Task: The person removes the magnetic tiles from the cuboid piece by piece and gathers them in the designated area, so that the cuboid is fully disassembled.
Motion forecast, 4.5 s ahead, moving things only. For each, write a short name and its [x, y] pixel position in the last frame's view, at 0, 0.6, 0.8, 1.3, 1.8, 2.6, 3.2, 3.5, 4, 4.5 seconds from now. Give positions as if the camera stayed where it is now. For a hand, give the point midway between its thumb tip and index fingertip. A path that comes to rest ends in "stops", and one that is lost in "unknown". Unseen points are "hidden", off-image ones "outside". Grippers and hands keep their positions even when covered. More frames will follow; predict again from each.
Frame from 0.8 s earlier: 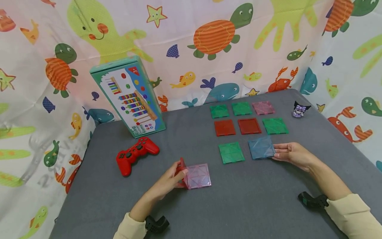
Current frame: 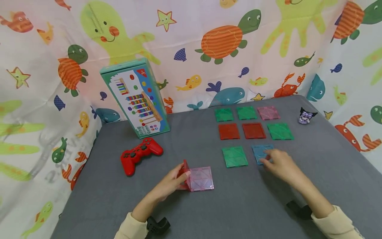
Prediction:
pink square magnetic tile: [201, 179] [200, 177] [201, 171] [215, 140] [221, 137] [273, 134] [299, 149] [299, 154] stops
red square magnetic tile: [187, 175] [181, 177] [179, 172] [187, 145] [193, 141] [194, 143] [200, 149] [202, 151] [216, 166] [241, 188]
left hand: [191, 167] [182, 173] [178, 169] [181, 146] [184, 142] [186, 145] [191, 149] [193, 152] [208, 163] [235, 185]

